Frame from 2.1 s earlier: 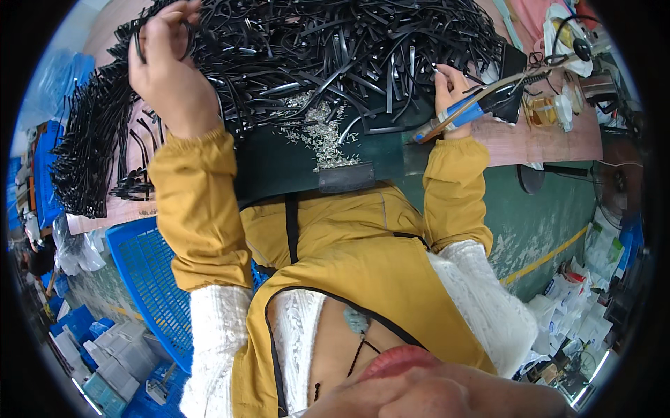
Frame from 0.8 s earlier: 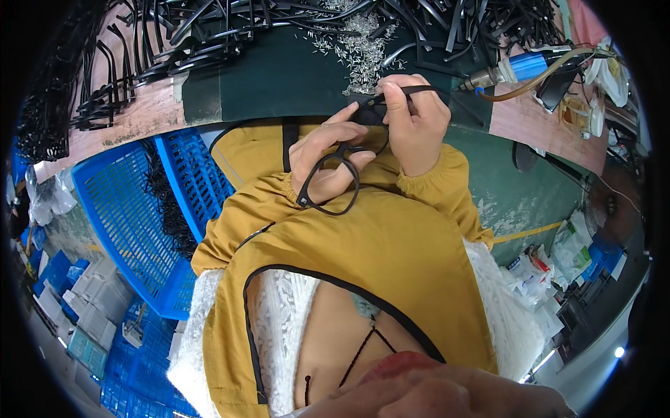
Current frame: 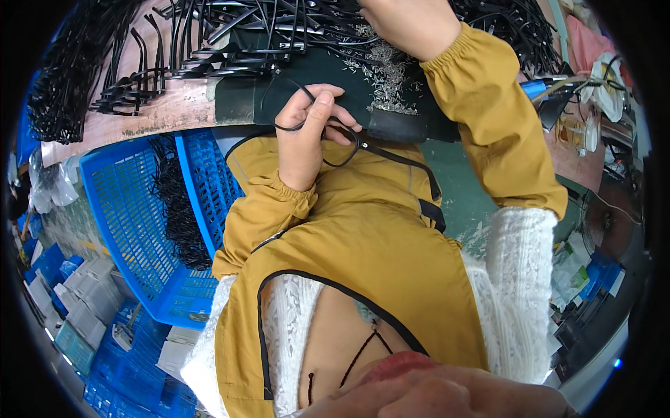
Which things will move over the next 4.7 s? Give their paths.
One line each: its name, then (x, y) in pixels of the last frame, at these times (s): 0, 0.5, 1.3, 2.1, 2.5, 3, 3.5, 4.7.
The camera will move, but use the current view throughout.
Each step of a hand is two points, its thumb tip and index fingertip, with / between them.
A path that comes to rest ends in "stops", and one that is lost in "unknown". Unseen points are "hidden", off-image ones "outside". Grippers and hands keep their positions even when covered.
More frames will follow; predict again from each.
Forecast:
blue electric screwdriver with hose: (534, 89) (534, 89) (534, 89) (500, 87) (497, 86) (504, 118) (494, 120) (493, 95)
black eyeglass front frame: (312, 123) (364, 166) (376, 178) (361, 166) (386, 189) (387, 187) (387, 187) (380, 160)
black temple arm: (408, 162) (377, 221) (381, 167) (365, 164) (377, 188) (375, 186) (371, 188) (450, 168)
black temple arm: hidden (440, 109) (410, 76) (302, 85) (359, 93) (353, 94) (352, 97) (422, 219)
left hand: (322, 91)/(339, 92) (369, 122)/(392, 155) (389, 144)/(408, 147) (367, 128)/(386, 133) (400, 154)/(403, 153) (402, 151)/(402, 149) (400, 149)/(407, 149) (387, 147)/(398, 132)
right hand: outside (422, 110)/(423, 101) (405, 109)/(405, 101) (525, 64)/(502, 46) (513, 57)/(500, 52) (504, 113)/(499, 93) (482, 111)/(483, 104) (515, 77)/(499, 57)

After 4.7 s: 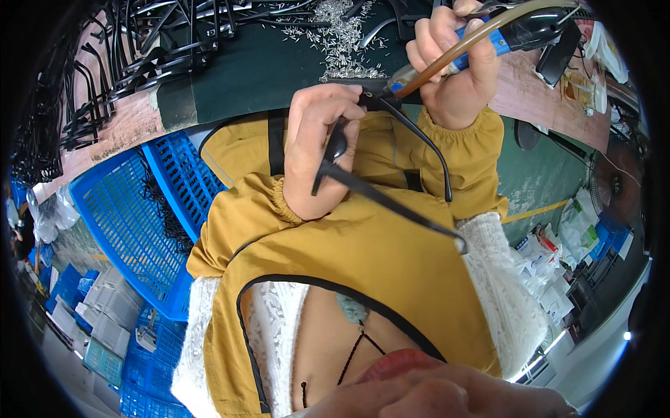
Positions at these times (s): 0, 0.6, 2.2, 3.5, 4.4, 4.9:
blue electric screwdriver with hose: (476, 44) (473, 41) (504, 42) (503, 27) (511, 40) (511, 40)
black eyeglass front frame: (339, 141) (347, 157) (112, 119) hidden hidden hidden
black temple arm: (398, 207) (398, 239) hidden hidden hidden hidden
left hand: (349, 123)/(356, 104) (351, 148)/(375, 115) (120, 125)/(86, 132) (104, 60)/(108, 75) unknown
right hand: (503, 19)/outside (473, 10)/outside (514, 26)/(504, 14) (504, 17)/outside outside (510, 83)/(508, 84)

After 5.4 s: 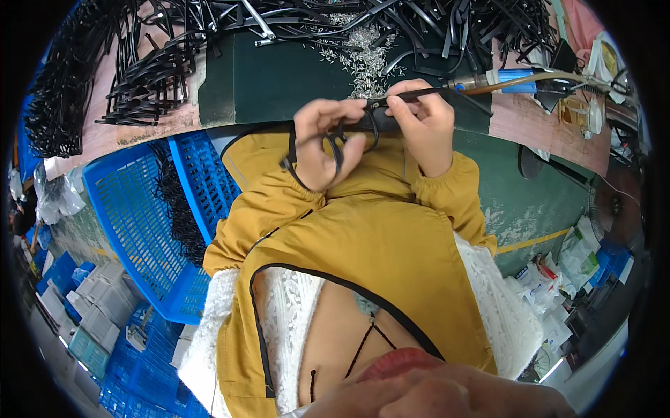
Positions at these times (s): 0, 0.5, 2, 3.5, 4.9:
blue electric screwdriver with hose: (515, 80) (515, 80) (515, 80) (487, 53) (498, 85)
black eyeglass front frame: (333, 141) (347, 157) (353, 166) (370, 175) (374, 175)
black temple arm: (434, 91) (429, 88) (370, 164) (366, 183) hidden
black temple arm: hidden hidden (421, 86) (337, 79) (349, 77)
left hand: (358, 139)/(333, 106) (376, 163)/(351, 125) (369, 137)/(393, 138) (378, 141)/(391, 140) (390, 135)/(400, 134)
right hand: (392, 100)/(393, 94) (387, 99)/(390, 95) (390, 98)/(391, 92) (526, 32)/(501, 13) (518, 88)/(499, 64)

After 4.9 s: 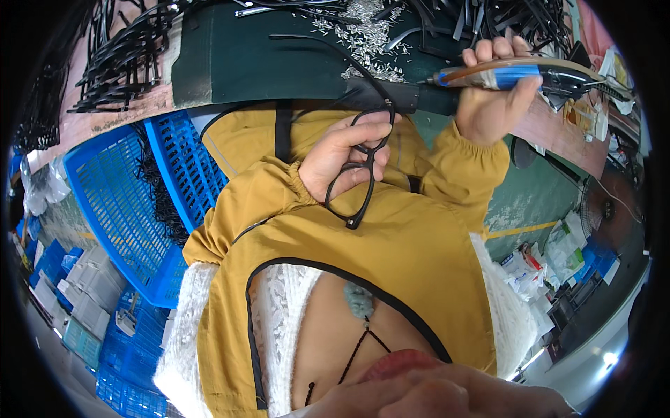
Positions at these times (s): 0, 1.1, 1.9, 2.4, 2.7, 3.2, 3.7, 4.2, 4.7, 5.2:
blue electric screwdriver with hose: (511, 76) (527, 68) (527, 68) (527, 68) (527, 68) (525, 61) (489, 26) (495, 54) (483, 44) (516, 43)
black eyeglass front frame: (364, 162) (312, 116) (344, 147) (346, 151) (353, 158) (352, 138) (354, 151) (351, 158) (346, 156) (153, 104)
black temple arm: (340, 52) (230, 27) (391, 223) (391, 233) (405, 237) (408, 204) (397, 229) (392, 239) (387, 237) hidden
black temple arm: hidden (558, 29) (455, 88) (454, 92) (450, 99) (444, 132) (434, 134) (427, 138) (421, 144) hidden
left hand: (384, 119)/(395, 118) (303, 81)/(341, 75) (370, 154)/(344, 121) (374, 153)/(344, 124) (380, 153)/(352, 130) (368, 119)/(377, 99) (365, 124)/(381, 119) (361, 139)/(374, 131) (359, 135)/(371, 125) (134, 84)/(146, 77)
right hand: (533, 82)/(514, 53) (565, 32)/(567, 24) (411, 84)/(415, 78) (408, 86)/(413, 78) (400, 87)/(404, 81) (550, 60)/(539, 34) (519, 6)/outside (522, 36)/outside (490, 32)/(461, 13) (523, 27)/(507, 12)

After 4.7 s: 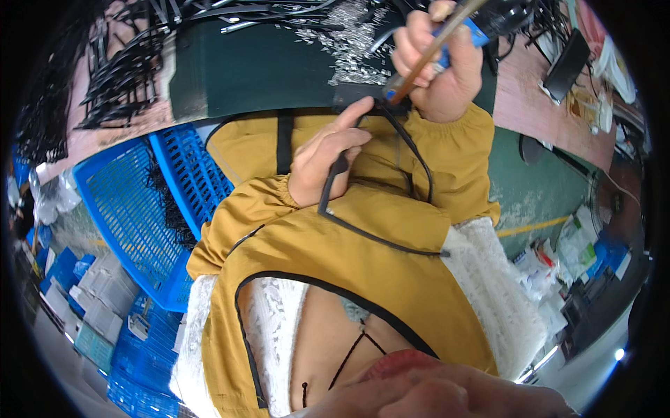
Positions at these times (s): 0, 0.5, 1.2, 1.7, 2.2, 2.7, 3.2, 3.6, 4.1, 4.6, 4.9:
blue electric screwdriver with hose: (461, 40) (504, 36) (498, 29) (503, 17) (511, 42) stops
black eyeglass front frame: (339, 162) (152, 121) hidden hidden hidden hidden hidden hidden hidden hidden hidden
black eyeglass front frame: hidden hidden hidden hidden outside outside (261, 85) (306, 121) (335, 149) (247, 106) (257, 106)
black temple arm: hidden hidden hidden hidden hidden hidden (537, 75) (424, 83) (431, 77) (360, 127) (361, 151)
left hand: (352, 140)/(362, 131) (133, 104)/(145, 95) (237, 85)/(223, 79) outside outside outside (254, 51)/(274, 48) (331, 112)/(305, 87) (363, 148)/(334, 112) (246, 81)/(265, 61) (227, 71)/(286, 65)
right hand: (473, 26)/(441, 9) (512, 17)/(495, 4) (496, 12)/(490, 2) outside (514, 15)/(516, 1) (573, 11)/(579, 11) (541, 77)/(547, 76) (389, 86)/(391, 79) (379, 84)/(382, 76) outside (360, 22)/(363, 15)

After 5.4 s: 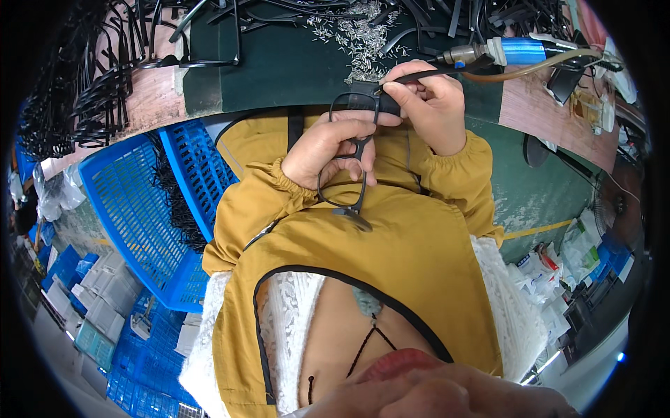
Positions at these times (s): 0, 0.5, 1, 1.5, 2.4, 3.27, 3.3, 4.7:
blue electric screwdriver with hose: (522, 51) (522, 51) (503, 39) (491, 79) (505, 59) (460, 49) (459, 47) (512, 43)
black eyeglass front frame: (354, 149) (348, 146) (335, 123) (370, 165) (364, 167) (346, 157) (345, 157) (182, 14)
black temple arm: (356, 217) (355, 242) (321, 256) (275, 187) (271, 213) (430, 146) (430, 147) hidden
black temple arm: (434, 72) (366, 39) (284, 24) (337, 67) (334, 56) (380, 248) (381, 249) hidden
left hand: (368, 121)/(393, 126) (358, 107)/(386, 102) (337, 85)/(369, 76) (385, 121)/(395, 125) (377, 116)/(400, 124) (367, 135)/(378, 126) (367, 135)/(377, 126) (187, 29)/(177, 29)
right hand: (388, 85)/(388, 82) (439, 90)/(435, 79) (544, 21)/outside (545, 92)/(491, 45) (542, 59)/(496, 26) (504, 21)/(458, 13) (497, 19)/(454, 15) (494, 36)/(500, 19)

